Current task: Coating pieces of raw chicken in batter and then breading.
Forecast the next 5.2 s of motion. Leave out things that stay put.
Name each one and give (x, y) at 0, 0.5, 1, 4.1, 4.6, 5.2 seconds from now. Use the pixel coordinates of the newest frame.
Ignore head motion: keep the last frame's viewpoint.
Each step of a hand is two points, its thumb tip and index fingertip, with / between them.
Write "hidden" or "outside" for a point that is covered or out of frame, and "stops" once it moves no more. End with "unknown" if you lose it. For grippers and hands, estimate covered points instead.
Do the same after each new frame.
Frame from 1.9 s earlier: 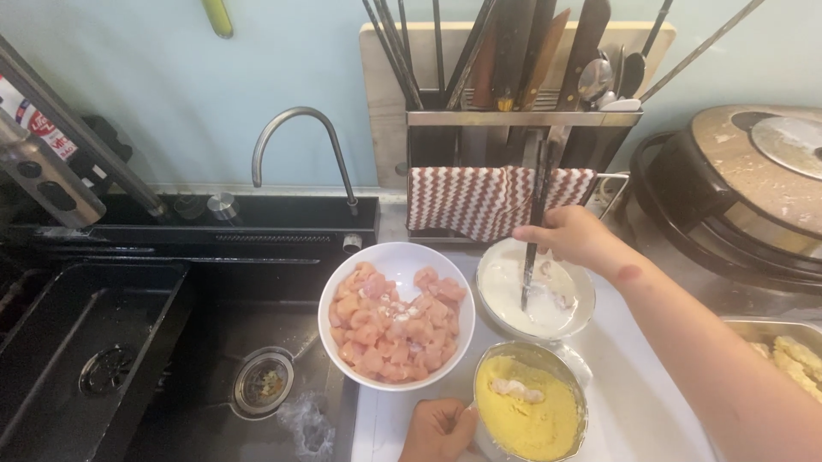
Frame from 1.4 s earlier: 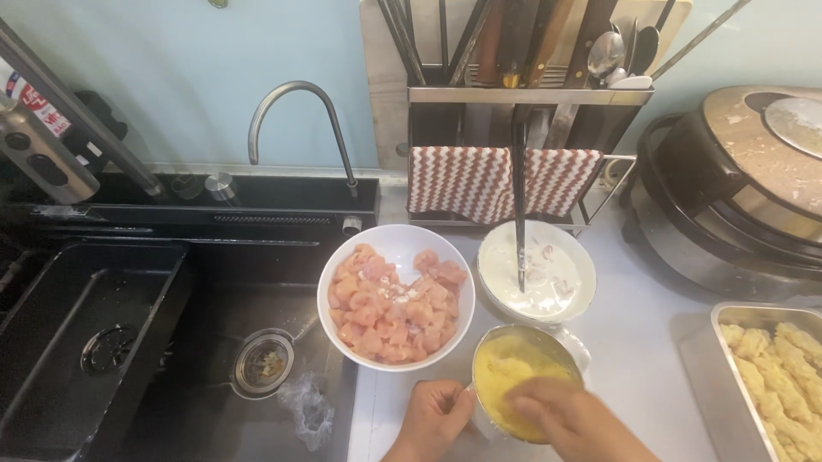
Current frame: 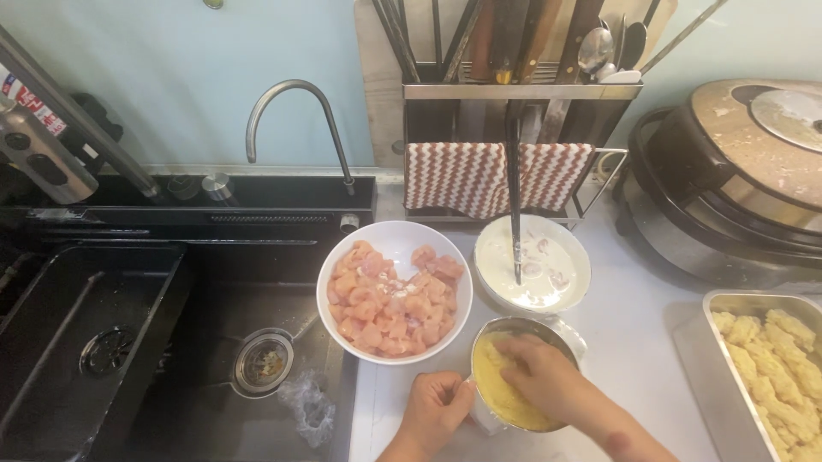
pair of black chopsticks: (515, 193) (515, 193) (515, 193) (628, 204) (629, 285) (627, 287)
right hand: (508, 373)/(500, 344) (506, 371)/(493, 341) (505, 370)/(495, 347) (594, 182)/(593, 216) (589, 290)/(585, 280) (580, 294)/(578, 278)

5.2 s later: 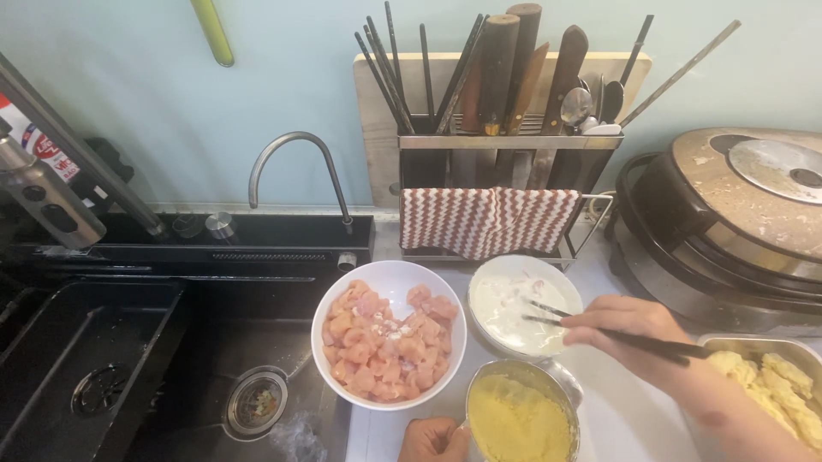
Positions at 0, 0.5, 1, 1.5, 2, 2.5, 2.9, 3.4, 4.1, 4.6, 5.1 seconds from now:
pair of black chopsticks: (616, 335) (652, 303) (609, 323) (662, 307) (715, 313) (725, 322) (723, 325) (683, 387) (539, 247) (528, 233) (528, 233)
battered chicken piece: hidden hidden (513, 306) (527, 285) (556, 276) (567, 279) (569, 282) (538, 392) (498, 404) (498, 404) hidden
right hand: (570, 341)/(568, 324) (648, 278)/(626, 297) (563, 331)/(557, 313) (704, 286)/(663, 303) (762, 288)/(709, 305) (766, 292)/(713, 313) (770, 297)/(717, 316) (746, 349)/(709, 386) (523, 215)/(525, 263) (512, 405)/(516, 436) (507, 414)/(502, 389)

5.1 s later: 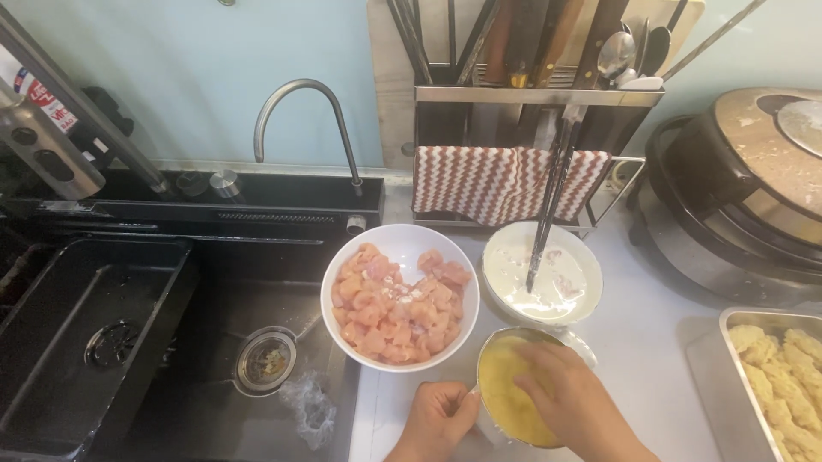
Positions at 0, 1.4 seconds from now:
right hand: (518, 382)/(514, 357) (507, 387)/(497, 353)

